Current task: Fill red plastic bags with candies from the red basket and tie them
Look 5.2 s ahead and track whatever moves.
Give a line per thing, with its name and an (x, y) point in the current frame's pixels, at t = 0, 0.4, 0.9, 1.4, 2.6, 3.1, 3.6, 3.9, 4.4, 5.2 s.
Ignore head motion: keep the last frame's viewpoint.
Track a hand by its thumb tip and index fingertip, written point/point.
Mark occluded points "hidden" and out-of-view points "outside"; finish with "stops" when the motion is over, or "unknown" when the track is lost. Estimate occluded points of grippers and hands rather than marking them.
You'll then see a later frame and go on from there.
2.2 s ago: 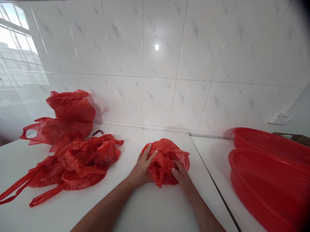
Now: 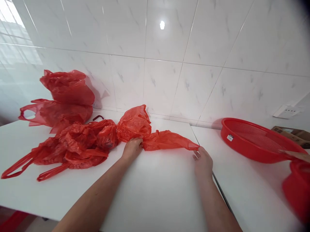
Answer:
red plastic bag: (167, 140) (168, 140) (169, 147) (168, 142) (169, 145) (174, 150) (174, 156) (170, 153) (169, 170) (166, 162)
left hand: (141, 145)/(143, 147) (154, 148)/(156, 135) (157, 150)/(154, 155) (145, 148)/(148, 148) (147, 138)/(147, 142) (154, 143)/(153, 151) (153, 144)/(149, 149) (149, 138)/(146, 143) (165, 166)/(172, 168) (154, 149)/(155, 145)
right hand: (199, 148)/(199, 146) (187, 149)/(191, 141) (174, 154)/(172, 151) (190, 151)/(189, 151) (200, 149)/(201, 147) (174, 151)/(172, 150) (181, 160)/(180, 161) (176, 158)/(174, 155) unknown

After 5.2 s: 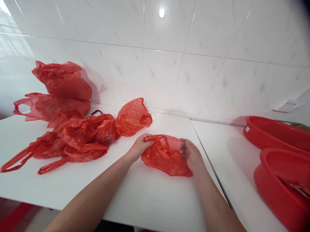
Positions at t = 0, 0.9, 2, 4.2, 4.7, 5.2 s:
red perforated basket: (286, 185) outside outside (242, 206) stops
handful of wrapped candies: (300, 191) (300, 191) (300, 191) hidden hidden (202, 143)
right hand: (186, 140)/(182, 140) outside outside unknown

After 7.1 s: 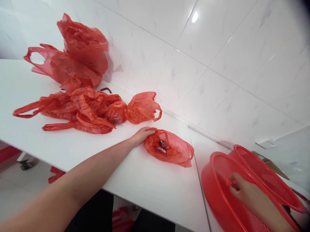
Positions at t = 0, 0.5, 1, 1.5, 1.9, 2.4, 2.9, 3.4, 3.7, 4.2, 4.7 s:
red plastic bag: (169, 148) (167, 148) (169, 147) (177, 140) (176, 140) (172, 137) (172, 145) (170, 147) (166, 150) stops
left hand: (156, 132)/(158, 131) (156, 131)/(158, 131) (155, 131)/(157, 128) (152, 124)/(153, 119) (149, 120)/(154, 116) (144, 125)/(152, 122) (164, 139)/(165, 134) (161, 130)/(162, 133) (162, 135)/(161, 139) (163, 144)/(165, 131) (163, 139)/(161, 142)
right hand: (230, 183)/(235, 182) (179, 146)/(182, 139) (185, 155)/(190, 155) (215, 142)/(213, 145) (209, 152)/(200, 142) (182, 142)/(186, 133) (182, 142)/(179, 141) (187, 142)/(181, 142) (165, 147)/(167, 135) (168, 142)/(168, 151) (179, 143)/(170, 138)

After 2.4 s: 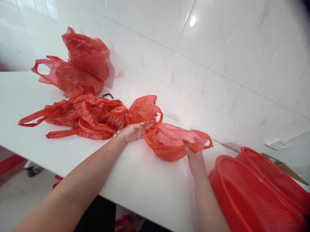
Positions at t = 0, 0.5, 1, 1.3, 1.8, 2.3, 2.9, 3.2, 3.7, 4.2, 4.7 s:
red plastic bag: (174, 141) (174, 150) (170, 152) (166, 156) (168, 157) (168, 156) (167, 158) (171, 159) (171, 153) (166, 158) (114, 120)
left hand: (146, 129)/(153, 126) (166, 144)/(167, 139) (162, 135)/(164, 138) (164, 139)/(163, 143) (165, 149)/(167, 135) (165, 143)/(164, 147) (167, 150)/(163, 151) (169, 155)/(166, 155) (161, 140)/(157, 144) (165, 166)/(174, 146) (121, 130)/(129, 121)
right hand: (185, 146)/(189, 136) (185, 146)/(182, 145) (190, 146)/(184, 146) (168, 151)/(170, 139) (171, 147)/(171, 156) (182, 147)/(172, 142) (173, 152)/(174, 144) (177, 151)/(175, 148) (188, 152)/(185, 150) (171, 152)/(167, 151) (170, 151)/(166, 151)

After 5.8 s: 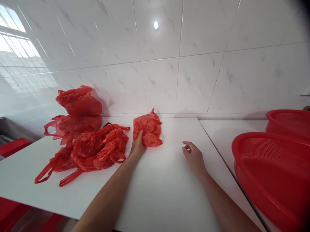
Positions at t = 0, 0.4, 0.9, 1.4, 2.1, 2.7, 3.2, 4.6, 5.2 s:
bundle of red plastic bags: (148, 130) (171, 145) (173, 148) (156, 138) (147, 133) (147, 129) (143, 128) stops
red plastic bag: hidden hidden hidden (184, 150) (188, 145) (186, 143) (176, 146) (179, 148) (172, 149)
left hand: (149, 142)/(143, 129) (159, 150)/(159, 138) (166, 158)/(169, 142) (153, 145)/(154, 141) (143, 141)/(140, 138) (149, 142)/(138, 127) (162, 147)/(163, 143) (156, 146)/(159, 145) (150, 139)/(150, 137)
right hand: (185, 148)/(183, 144) (181, 148)/(183, 136) (178, 154)/(173, 151) (190, 144)/(189, 147) (202, 143)/(202, 144) (194, 151)/(205, 138) (187, 155)/(186, 154) (191, 151)/(194, 146) (193, 159)/(181, 152)

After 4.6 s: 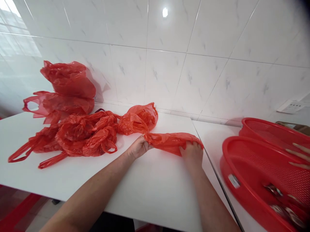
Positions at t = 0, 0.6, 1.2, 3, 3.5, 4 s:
red plastic bag: (172, 142) (166, 142) (168, 142) (169, 145) stops
red perforated basket: (269, 184) (269, 184) (271, 178) (210, 193) stops
handful of wrapped candies: (286, 205) (286, 205) (286, 205) hidden hidden (193, 141)
left hand: (152, 138)/(155, 137) (146, 130)/(146, 128) (149, 133)/(149, 132) (149, 135)/(152, 131) stops
right hand: (183, 146)/(185, 142) (184, 153)/(174, 146) (253, 205)/(244, 190) unknown

